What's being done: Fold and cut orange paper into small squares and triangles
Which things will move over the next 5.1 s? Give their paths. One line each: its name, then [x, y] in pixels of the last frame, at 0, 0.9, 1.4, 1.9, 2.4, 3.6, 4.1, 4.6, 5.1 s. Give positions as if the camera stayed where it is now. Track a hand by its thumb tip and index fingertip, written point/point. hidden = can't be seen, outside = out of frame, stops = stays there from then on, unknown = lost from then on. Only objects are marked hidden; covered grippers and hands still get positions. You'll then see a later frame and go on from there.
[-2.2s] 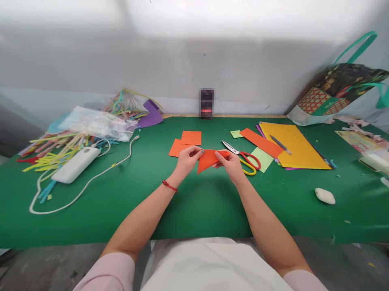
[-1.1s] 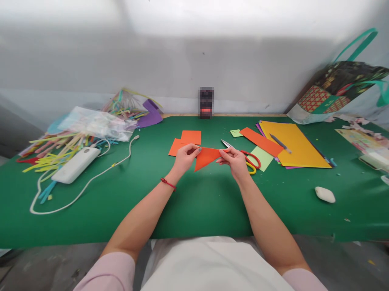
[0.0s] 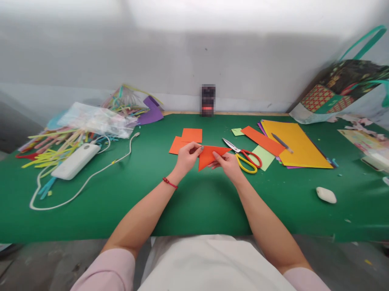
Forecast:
folded orange paper triangle: [208, 154] [209, 154] [209, 152] [210, 153] [207, 151] [205, 149] [204, 147] [204, 147] [213, 157]
left hand: [204, 147]/[201, 151] [204, 147]/[201, 152] [202, 146]/[201, 151] [203, 147]/[201, 152] [200, 144]/[198, 149] [198, 143]/[196, 150] [195, 142]/[194, 149] [195, 142]/[193, 148] [207, 149]/[204, 154]
right hand: [212, 153]/[209, 157] [202, 162]/[200, 164] [200, 166]/[199, 165] [199, 165]/[201, 166] [197, 167]/[197, 168] [196, 165]/[197, 172] [194, 167]/[198, 172] [195, 168]/[198, 174] [209, 155]/[210, 169]

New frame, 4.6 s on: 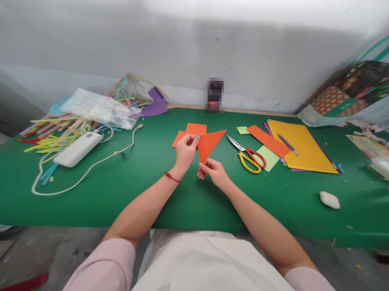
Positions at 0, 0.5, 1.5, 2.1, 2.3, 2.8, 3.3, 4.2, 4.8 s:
folded orange paper triangle: [208, 143] [217, 154] [214, 156] [211, 154] [211, 153] [218, 147] [217, 145] [221, 149] [222, 151]
left hand: [200, 137]/[198, 143] [212, 145]/[209, 150] [211, 142]/[204, 151] [210, 141]/[203, 149] [210, 141]/[202, 150] [203, 137]/[206, 142] [212, 143]/[208, 150] [214, 145]/[210, 156] [219, 151]/[214, 156]
right hand: [199, 164]/[201, 170] [214, 151]/[214, 166] [213, 151]/[216, 166] [230, 142]/[228, 162] [230, 142]/[228, 160] [219, 152]/[213, 147] [223, 148]/[220, 138] [215, 152]/[214, 151] [220, 148]/[217, 155]

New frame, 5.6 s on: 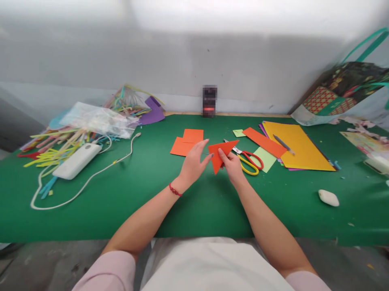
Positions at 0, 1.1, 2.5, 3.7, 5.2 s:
folded orange paper triangle: [220, 153] [217, 164] [213, 154] [213, 150] [198, 114]
red and yellow scissors: [244, 156] [244, 156] [244, 156] [244, 156] [240, 147]
left hand: [211, 154]/[212, 143] [211, 155]/[203, 165] [207, 147]/[199, 160] [202, 146]/[202, 156] [204, 118]/[200, 123]
right hand: [218, 150]/[216, 157] [233, 144]/[226, 158] [209, 160]/[210, 167] [211, 164]/[212, 174] [235, 154]/[239, 157]

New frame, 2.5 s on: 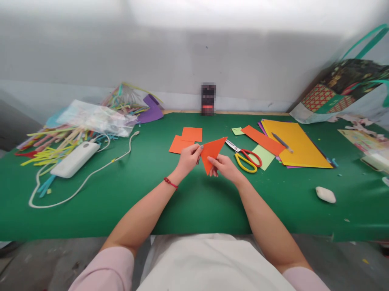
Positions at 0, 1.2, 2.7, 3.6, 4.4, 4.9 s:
folded orange paper triangle: [211, 152] [211, 148] [196, 112] [192, 109] [198, 114] [200, 115]
red and yellow scissors: [243, 155] [243, 155] [238, 145] [218, 155] stops
left hand: [205, 145]/[198, 158] [200, 144]/[200, 153] [202, 115]/[198, 121] [199, 115]/[197, 123] [206, 123]/[204, 127] [207, 125]/[206, 129]
right hand: [207, 158]/[208, 165] [209, 161]/[210, 171] [233, 152]/[237, 155] [213, 162]/[209, 160] [213, 157]/[210, 166] [213, 156]/[211, 166]

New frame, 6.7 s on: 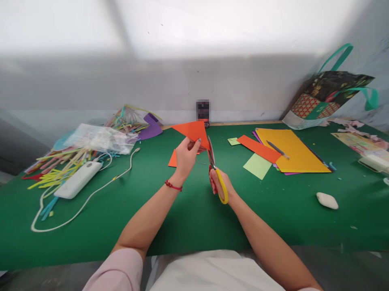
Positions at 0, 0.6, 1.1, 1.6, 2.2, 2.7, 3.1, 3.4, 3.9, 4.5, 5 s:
folded orange paper triangle: [194, 132] [195, 131] [194, 132] [190, 142] [202, 159] [211, 165] [217, 159] [207, 175] [221, 151] stops
red and yellow scissors: [215, 170] [215, 171] [215, 170] [229, 158] [248, 159] [246, 162] stops
orange paper square: [189, 148] [189, 148] [189, 148] [189, 148] [189, 148] [189, 148] [189, 148] [189, 148] [189, 148] [189, 149] [214, 150]
orange paper square: [174, 159] [174, 159] [174, 159] [174, 159] [174, 159] [174, 159] [174, 159] [177, 164] [178, 163] [180, 162] [176, 178]
left hand: [202, 139]/[200, 143] [201, 140]/[201, 142] [202, 140]/[200, 143] [198, 149]/[195, 150] [199, 160]/[199, 167] [205, 165]/[203, 172] [181, 156]/[185, 155] [172, 157]/[175, 155] [173, 157]/[176, 154] [180, 161]/[182, 157] [185, 155]/[188, 154]
right hand: [209, 169]/[211, 178] [208, 169]/[212, 179] [208, 170]/[214, 180] [220, 160]/[230, 167] [249, 160]/[249, 159] [219, 163]/[217, 167] [220, 157]/[221, 159] [208, 168]/[207, 166] [220, 144]/[220, 142] [199, 155]/[195, 156] [222, 155]/[222, 156]

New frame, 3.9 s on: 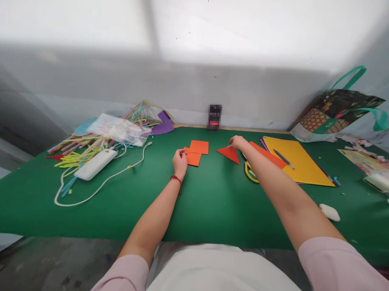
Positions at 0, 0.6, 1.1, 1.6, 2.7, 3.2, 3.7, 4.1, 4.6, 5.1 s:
orange paper square: [199, 147] [199, 148] [226, 151] [222, 156] [220, 158] [221, 162] [215, 165] [216, 164] [218, 164] [215, 162]
orange paper square: [192, 158] [192, 158] [189, 172] [190, 180] [198, 166] [194, 168] stops
left hand: [183, 154]/[186, 152] [189, 159]/[191, 155] [195, 153]/[198, 153] [195, 165]/[193, 164] [200, 160]/[204, 149] [210, 173]/[210, 169] [210, 162]/[208, 162] [211, 162]/[209, 161] [213, 162]/[212, 161] [209, 160]/[209, 162]
right hand: [228, 147]/[228, 145] [207, 155]/[203, 156] [231, 156]/[230, 158] [227, 157]/[229, 160] [226, 159]/[227, 160] [226, 160]/[224, 161] [221, 166]/[220, 157] [224, 160]/[221, 156] [230, 158]/[225, 153] [230, 156]/[228, 159]

